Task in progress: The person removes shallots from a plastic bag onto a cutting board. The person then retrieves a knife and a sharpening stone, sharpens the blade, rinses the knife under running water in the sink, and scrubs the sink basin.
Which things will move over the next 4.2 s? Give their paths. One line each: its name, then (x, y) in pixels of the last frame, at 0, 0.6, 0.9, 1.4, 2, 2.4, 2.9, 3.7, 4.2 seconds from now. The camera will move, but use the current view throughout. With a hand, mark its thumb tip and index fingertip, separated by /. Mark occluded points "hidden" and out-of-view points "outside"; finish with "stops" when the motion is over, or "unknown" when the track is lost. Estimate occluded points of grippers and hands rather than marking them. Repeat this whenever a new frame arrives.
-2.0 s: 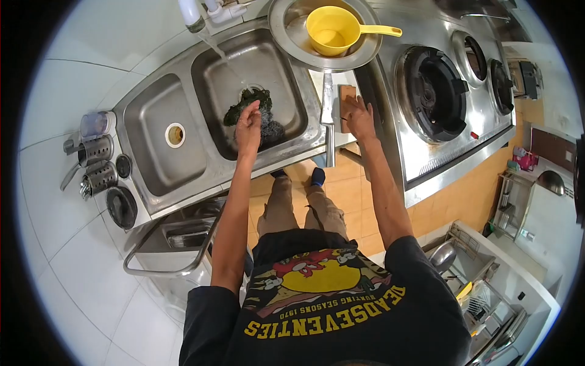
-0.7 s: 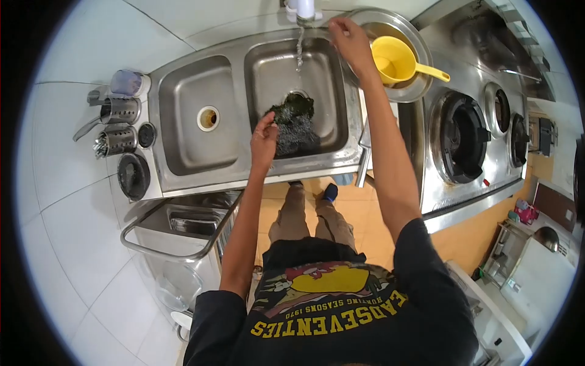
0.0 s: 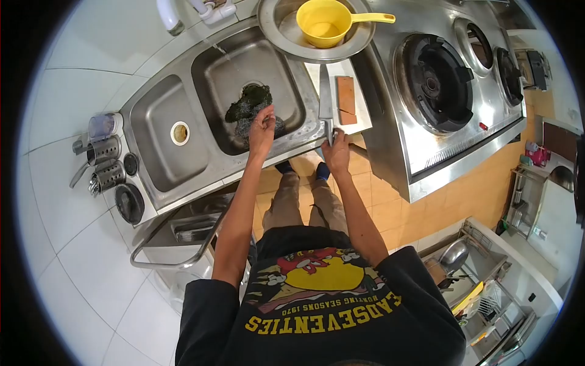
steel kitchen knife: (326, 108) (385, 131) (381, 130) (379, 129) (377, 134) (376, 133) (371, 129) (361, 120) (368, 119)
small orange sharpening stone piece: (347, 118) (347, 118) (347, 118) (347, 118) (338, 122) (328, 114) hidden hidden hidden
left hand: (273, 116)/(273, 106) (355, 109)/(340, 93) (349, 112)/(339, 94) (345, 119)/(329, 104) (349, 129)/(327, 115) (335, 123)/(324, 103) (344, 120)/(334, 102) stops
right hand: (326, 142)/(336, 131) (380, 157)/(384, 149) (374, 155)/(377, 147) (372, 152)/(377, 145) (373, 157)/(378, 149) (372, 159)/(376, 153) (365, 140)/(363, 143) (357, 127)/(358, 137) (364, 122)/(364, 129)

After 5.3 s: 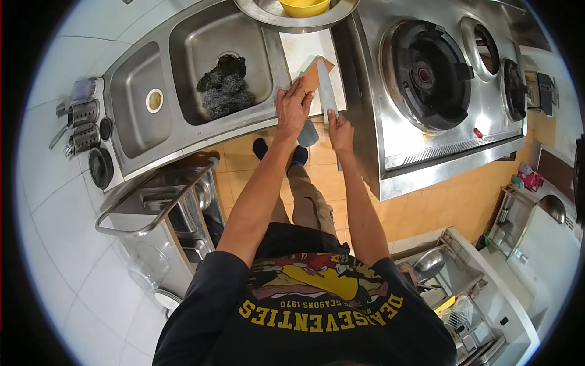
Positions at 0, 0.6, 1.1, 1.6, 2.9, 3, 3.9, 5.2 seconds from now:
steel kitchen knife: (328, 103) (331, 91) (333, 87) (329, 94) (334, 85) (329, 100) (331, 94) (331, 86)
right hand: (329, 110)/(332, 121) (332, 99)/(335, 110) (333, 93)/(333, 105) (332, 102)/(335, 119) (335, 95)/(337, 106) (333, 110)/(335, 120) (334, 104)/(336, 117) (335, 97)/(337, 106)

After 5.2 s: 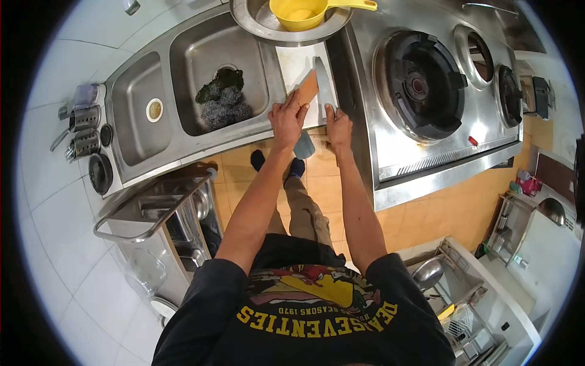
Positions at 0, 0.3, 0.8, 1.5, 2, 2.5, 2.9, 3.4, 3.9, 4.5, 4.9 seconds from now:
steel kitchen knife: (325, 99) (321, 111) (319, 104) (326, 106) (326, 110) (324, 114) (328, 103) (325, 106) (325, 107) stops
right hand: (329, 109)/(331, 119) (324, 121)/(326, 131) (323, 114)/(326, 122) (330, 117)/(333, 127) (330, 121)/(334, 131) (328, 125)/(331, 135) (330, 113)/(334, 124) (329, 116)/(333, 128) (328, 117)/(331, 131) (322, 121)/(325, 133) (328, 120)/(330, 131)

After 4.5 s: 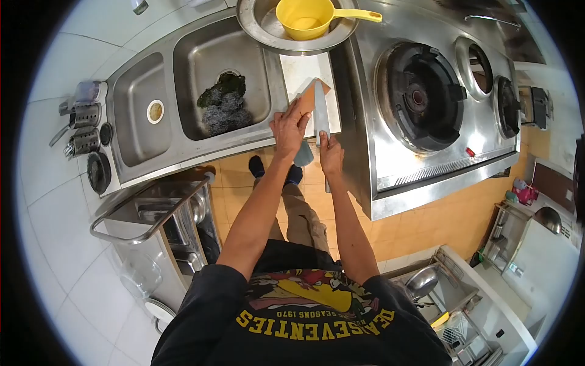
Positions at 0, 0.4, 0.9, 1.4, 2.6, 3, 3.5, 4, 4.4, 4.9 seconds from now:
steel kitchen knife: (322, 123) (326, 121) (323, 125) (321, 127) (327, 106) (324, 110) (323, 111) (324, 110) (322, 119) (322, 110)
right hand: (323, 131)/(325, 142) (329, 130)/(331, 141) (324, 132)/(328, 144) (322, 139)/(323, 144) (328, 113)/(330, 128) (325, 119)/(328, 131) (324, 120)/(326, 133) (325, 116)/(327, 127) (324, 126)/(327, 138) (322, 118)/(324, 128)

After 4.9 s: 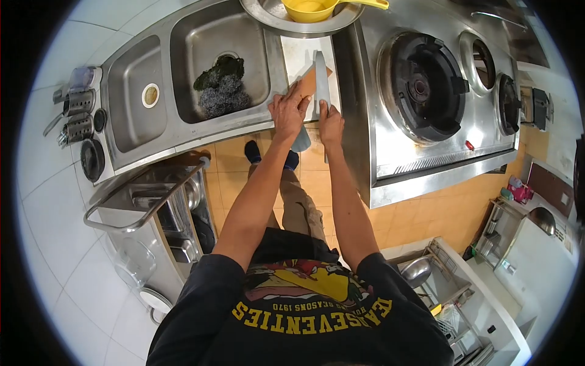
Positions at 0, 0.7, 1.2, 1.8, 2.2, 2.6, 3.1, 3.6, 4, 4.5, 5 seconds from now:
steel kitchen knife: (323, 94) (327, 94) (327, 103) (326, 111) (324, 111) (327, 106) (324, 109) (323, 114) (328, 99) (326, 100) (327, 107)
right hand: (323, 102)/(324, 113) (329, 103)/(330, 116) (329, 114)/(330, 127) (325, 121)/(327, 134) (327, 116)/(331, 130) (329, 116)/(332, 130) (327, 120)/(330, 134) (328, 123)/(329, 134) (330, 109)/(331, 118) (328, 110)/(331, 125) (328, 116)/(330, 131)

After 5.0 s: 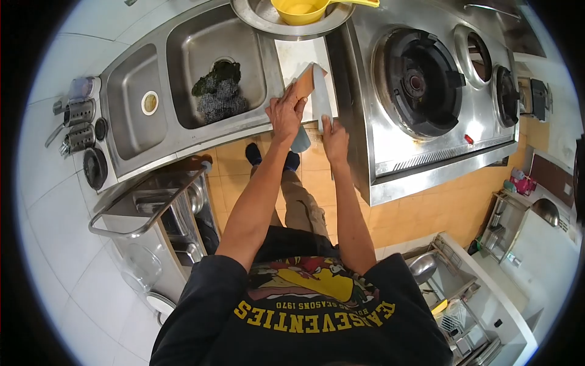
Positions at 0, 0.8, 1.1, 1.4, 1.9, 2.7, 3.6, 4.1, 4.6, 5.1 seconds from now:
steel kitchen knife: (323, 107) (321, 96) (320, 108) (321, 106) (321, 112) (323, 95) stops
right hand: (324, 116)/(327, 131) (323, 103)/(324, 115) (322, 115)/(325, 126) (324, 116)/(326, 130) (325, 124)/(326, 133) (324, 106)/(326, 118) (323, 102)/(324, 113) stops

